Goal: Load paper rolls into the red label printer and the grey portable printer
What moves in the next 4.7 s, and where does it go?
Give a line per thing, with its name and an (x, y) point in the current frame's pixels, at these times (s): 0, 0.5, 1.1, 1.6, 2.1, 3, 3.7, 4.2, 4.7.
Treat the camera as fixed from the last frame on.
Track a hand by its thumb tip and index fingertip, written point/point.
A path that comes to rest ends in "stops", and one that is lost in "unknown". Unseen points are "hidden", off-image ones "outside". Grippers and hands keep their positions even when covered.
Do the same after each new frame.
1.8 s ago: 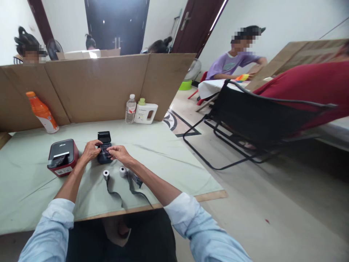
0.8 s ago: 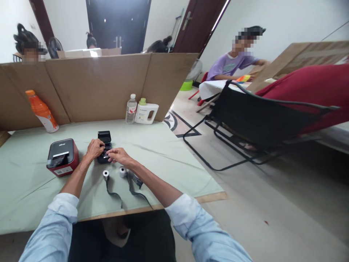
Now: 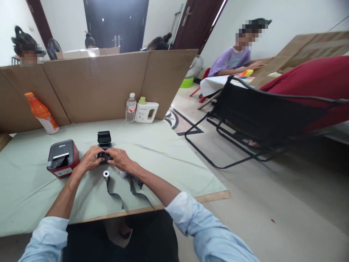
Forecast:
grey portable printer: (104, 151) (104, 151) (104, 151) (104, 151) (104, 151) (104, 152) (105, 152) (105, 151) (126, 145)
left hand: (102, 159)/(106, 154) (103, 160)/(106, 153) (103, 160)/(107, 153) (102, 154)/(105, 153) (98, 145)/(99, 142) (99, 152)/(103, 147) (104, 163)/(102, 149) (102, 162)/(103, 146) (121, 157)/(123, 140)
right hand: (110, 160)/(105, 155) (107, 157)/(106, 156) (107, 157)/(105, 154) (106, 154)/(106, 154) (104, 155)/(105, 157) (105, 158)/(105, 159) (110, 159)/(108, 147) (110, 159)/(109, 146) (131, 153)/(130, 141)

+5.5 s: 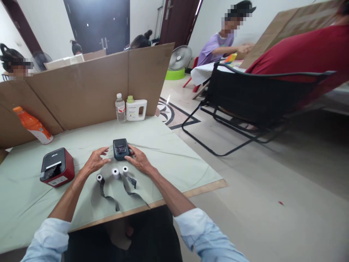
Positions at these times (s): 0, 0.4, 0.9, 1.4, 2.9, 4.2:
red label printer: (57, 167) (57, 167) (57, 167) (57, 167) (93, 156) hidden
left hand: (109, 160)/(110, 148) (91, 171)/(92, 165) (94, 191)/(96, 186) (59, 190)/(44, 185) (96, 169)/(86, 152) unknown
right hand: (126, 157)/(126, 145) (127, 157)/(128, 146) (131, 154)/(130, 149) (128, 150)/(128, 148) (103, 165)/(98, 157) (113, 152)/(113, 144)

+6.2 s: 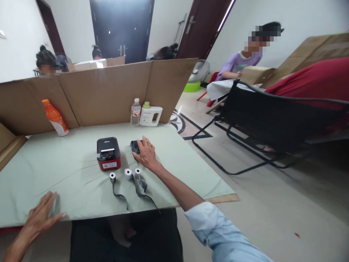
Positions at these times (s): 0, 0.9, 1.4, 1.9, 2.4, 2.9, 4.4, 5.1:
thin paper roll with dark tail: hidden hidden hidden hidden hidden hidden (108, 142) (96, 142)
left hand: (60, 208)/(55, 193) (105, 164)/(100, 152) (108, 161)/(102, 149) (105, 158)/(105, 150) (105, 161)/(104, 154) (105, 161)/(104, 155) (107, 149)/(107, 148) (95, 146)/(94, 143)
right hand: (134, 153)/(136, 141) (151, 178)/(150, 165) (118, 160)/(114, 152) (119, 159)/(116, 147) (120, 161)/(117, 145) (119, 161)/(116, 147) (108, 135)/(108, 138) (101, 141)/(99, 144)

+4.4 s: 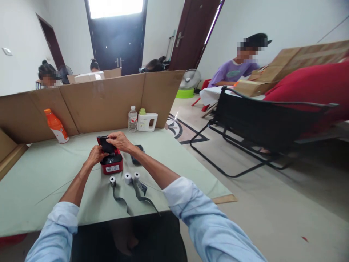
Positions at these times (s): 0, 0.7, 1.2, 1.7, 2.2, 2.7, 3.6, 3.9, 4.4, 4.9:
paper roll with dark tail: (113, 180) (113, 180) hidden hidden hidden hidden (114, 179) (109, 175) (108, 160) (110, 153)
thin paper roll with dark tail: (108, 147) (96, 148) (85, 170) (123, 169) (150, 170) (143, 173) (136, 176) stops
left hand: (107, 154)/(107, 153) (95, 151)/(94, 149) (83, 170)/(84, 167) (118, 171)/(126, 166) (148, 172)/(153, 170) (134, 175)/(137, 173) (110, 182)/(118, 177) (107, 177)/(114, 174) (104, 159)/(107, 155) (104, 153)/(108, 148)
right hand: (107, 140)/(108, 143) (101, 146)/(100, 149) (92, 189)/(89, 192) (134, 202)/(132, 194) (156, 174)/(152, 170) (142, 175)/(138, 172) (138, 173)/(135, 169) (130, 168)/(127, 164) (112, 171)/(114, 160) (113, 161)/(112, 159)

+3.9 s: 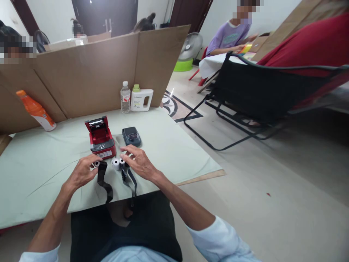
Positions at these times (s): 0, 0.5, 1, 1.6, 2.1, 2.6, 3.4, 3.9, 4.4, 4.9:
paper roll with dark tail: (99, 164) (96, 149) (99, 140) (98, 141) (100, 142) (100, 141) (100, 143) (100, 145) hidden hidden
left hand: (97, 167)/(104, 162) (92, 149)/(94, 143) (93, 140)/(97, 134) (94, 139)/(97, 137) (97, 141)/(100, 141) (96, 141)/(100, 137) (96, 137)/(98, 141) (90, 132)/(87, 121) (96, 155)/(94, 139) (97, 155)/(93, 143)
right hand: (121, 156)/(117, 151) (101, 161)/(103, 147) (103, 149)/(102, 147) (102, 152)/(100, 149) (101, 152)/(99, 150) (101, 153)/(100, 150) (100, 158)/(99, 156) (102, 160)/(102, 160) (103, 160)/(104, 161) (109, 151)/(105, 135)

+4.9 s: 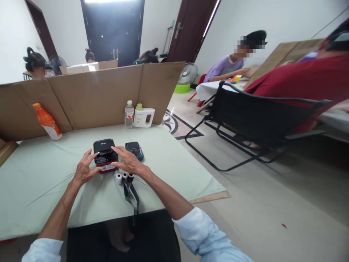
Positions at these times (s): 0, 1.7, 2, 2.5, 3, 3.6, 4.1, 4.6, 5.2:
grey portable printer: (135, 151) (135, 151) (135, 151) (133, 150) (133, 151) (109, 157) stops
red label printer: (106, 156) (69, 162) (67, 166) stops
left hand: (101, 167)/(98, 154) (67, 174)/(60, 160) (64, 177)/(54, 162) (104, 166)/(106, 156) (128, 160)/(133, 153) (106, 167)/(106, 158) (101, 164)/(103, 157) (101, 158)/(102, 157) (102, 157)/(101, 156)
right hand: (113, 163)/(110, 148) (78, 172)/(79, 165) (77, 177)/(77, 168) (138, 148)/(139, 144) (136, 147)/(135, 151) (115, 153)/(117, 160) (116, 157)/(114, 155) (114, 164)/(113, 154) (113, 168)/(112, 153)

